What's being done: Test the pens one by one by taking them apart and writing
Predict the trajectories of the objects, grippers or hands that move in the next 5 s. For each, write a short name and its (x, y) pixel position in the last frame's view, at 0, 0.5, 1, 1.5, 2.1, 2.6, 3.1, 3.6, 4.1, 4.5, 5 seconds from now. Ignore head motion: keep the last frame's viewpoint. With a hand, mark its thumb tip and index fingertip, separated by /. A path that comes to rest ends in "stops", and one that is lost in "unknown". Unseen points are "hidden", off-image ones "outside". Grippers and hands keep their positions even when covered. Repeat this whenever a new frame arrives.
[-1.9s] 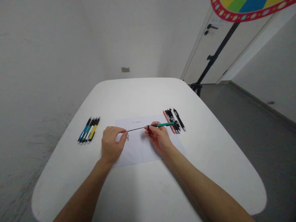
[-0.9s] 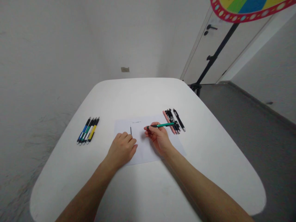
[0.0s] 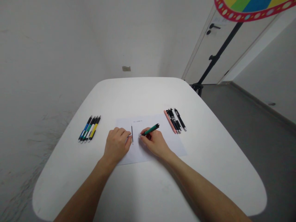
green pen barrel: (151, 129) (153, 127) (153, 128) (152, 127) (150, 129) (157, 124) (156, 126) (156, 126) (151, 132) (149, 132) (149, 135)
black rubber pen grip: (144, 134) (145, 132) (145, 132) (141, 134) (138, 134) (134, 130) (134, 131) (134, 135) (135, 136) (137, 136) (137, 136)
left hand: (130, 135)/(130, 137) (132, 137)/(133, 136) (134, 139)/(135, 138) (137, 139)/(136, 137) (135, 136)/(134, 136) (131, 133)/(130, 133) (132, 134)/(131, 134) (136, 138)/(132, 139) (137, 140)/(133, 137) (114, 126)/(117, 126) (113, 125)/(116, 127)
right hand: (143, 137)/(139, 137) (143, 135)/(141, 134) (143, 134)/(142, 133) (142, 131)/(141, 133) (143, 128)/(143, 132) (152, 122)/(151, 126) (150, 125)/(152, 129) (150, 124)/(151, 127) (145, 132)/(149, 121) (146, 134)/(147, 123) (146, 133)/(145, 131)

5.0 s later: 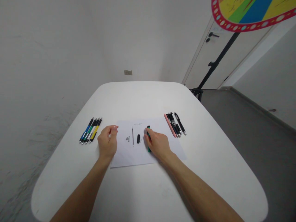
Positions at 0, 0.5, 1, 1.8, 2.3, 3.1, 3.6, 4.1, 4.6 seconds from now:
green pen barrel: (149, 138) (148, 139) (148, 139) (148, 139) (148, 139) (152, 137) (154, 131) (150, 130) (149, 130)
left hand: (114, 127)/(118, 129) (120, 129)/(119, 129) (126, 148)/(125, 131) (126, 146)/(124, 131) (137, 147)/(139, 135) (141, 141)/(142, 140) (141, 139)/(142, 139) (137, 135)/(138, 137) (137, 136)/(139, 139)
right hand: (146, 135)/(145, 133) (150, 136)/(150, 122) (148, 155)/(144, 126) (154, 132)/(152, 130) (149, 136)/(146, 131) (150, 135)/(148, 133) (154, 134)/(148, 128) (151, 125)/(152, 127) (150, 126)/(151, 127)

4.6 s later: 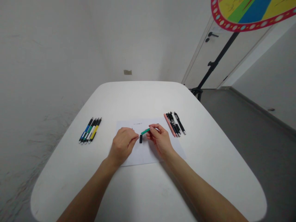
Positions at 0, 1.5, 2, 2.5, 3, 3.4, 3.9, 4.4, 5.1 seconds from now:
black rubber pen grip: (141, 139) (143, 141) (137, 133) (136, 133) (133, 133) (135, 134) (136, 135) (139, 136) (138, 135)
left hand: (137, 136)/(138, 139) (143, 144)/(145, 139) (135, 138)/(136, 136) (134, 137)/(134, 129) (135, 135)/(132, 131) (135, 136)/(131, 133) (135, 136)/(132, 136) (140, 138)/(137, 137) (137, 136)/(135, 136)
right hand: (149, 126)/(150, 127) (151, 125)/(156, 129) (150, 127)/(157, 128) (150, 126)/(157, 129) (149, 127)/(156, 129) (148, 127)/(156, 129) (149, 127)/(156, 129) (145, 131)/(152, 133) (143, 133)/(142, 129)

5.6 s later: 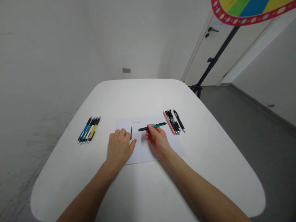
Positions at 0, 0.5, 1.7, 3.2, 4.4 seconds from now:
thin ink refill: (132, 134) (138, 136) (133, 126) (134, 135) (141, 129)
black rubber pen grip: (144, 129) (146, 128) (151, 126) (140, 132) (146, 128)
left hand: (134, 140)/(130, 140) (133, 141)/(133, 142) (124, 131)/(124, 130) (132, 135)/(133, 137) (130, 137)/(130, 138)
right hand: (148, 125)/(148, 127) (150, 124)/(151, 125) (154, 121)/(156, 124) (144, 128)/(144, 130) (149, 124)/(151, 126)

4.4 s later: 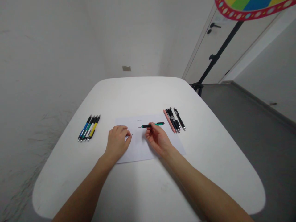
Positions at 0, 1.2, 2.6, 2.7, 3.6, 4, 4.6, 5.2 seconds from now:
black rubber pen grip: (146, 126) (144, 127) (142, 130) (142, 130) (140, 131) (144, 128) (143, 128) (140, 129)
small pen spring: (131, 135) (133, 131) (135, 132) (135, 132) (133, 134) (137, 130) (136, 130) hidden
right hand: (149, 122)/(151, 124) (148, 123)/(149, 125) (145, 124)/(147, 127) (146, 124)/(147, 127) (144, 126)/(145, 128) (147, 123)/(149, 126) (147, 124)/(147, 125) (145, 126)/(146, 126)

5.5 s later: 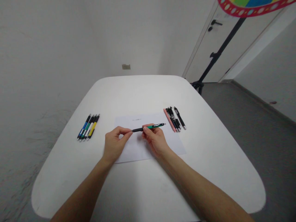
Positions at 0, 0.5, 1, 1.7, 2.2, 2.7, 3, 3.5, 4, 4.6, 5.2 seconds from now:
green pen barrel: (150, 127) (149, 127) (149, 127) (149, 128) (149, 128) (150, 127) (150, 128) (150, 128) (159, 122) (155, 113) (154, 113)
black rubber pen grip: (138, 130) (139, 131) (138, 130) (138, 131) (138, 131) (138, 131) (138, 132) (138, 132) (149, 123) (148, 115) (147, 116)
silver pen tip cone: (131, 131) (133, 132) (132, 132) (132, 132) (132, 133) (133, 132) (132, 133) (133, 134) (142, 124) (143, 118) (142, 118)
left hand: (130, 132)/(130, 132) (132, 134)/(135, 137) (130, 132)/(131, 135) (133, 134)/(133, 135) (133, 134)/(133, 136) (132, 133)/(132, 136) (132, 133)/(133, 135) (133, 134)/(134, 137) (138, 141)/(136, 128) (138, 142)/(136, 129) unknown
right hand: (143, 127)/(144, 127) (143, 126)/(144, 130) (143, 126)/(144, 129) (142, 127)/(144, 129) (142, 126)/(143, 129) (142, 126)/(143, 129) (142, 127)/(144, 130) (141, 126)/(143, 131) (152, 118)/(149, 120) (144, 115)/(147, 116) (145, 115)/(147, 118)

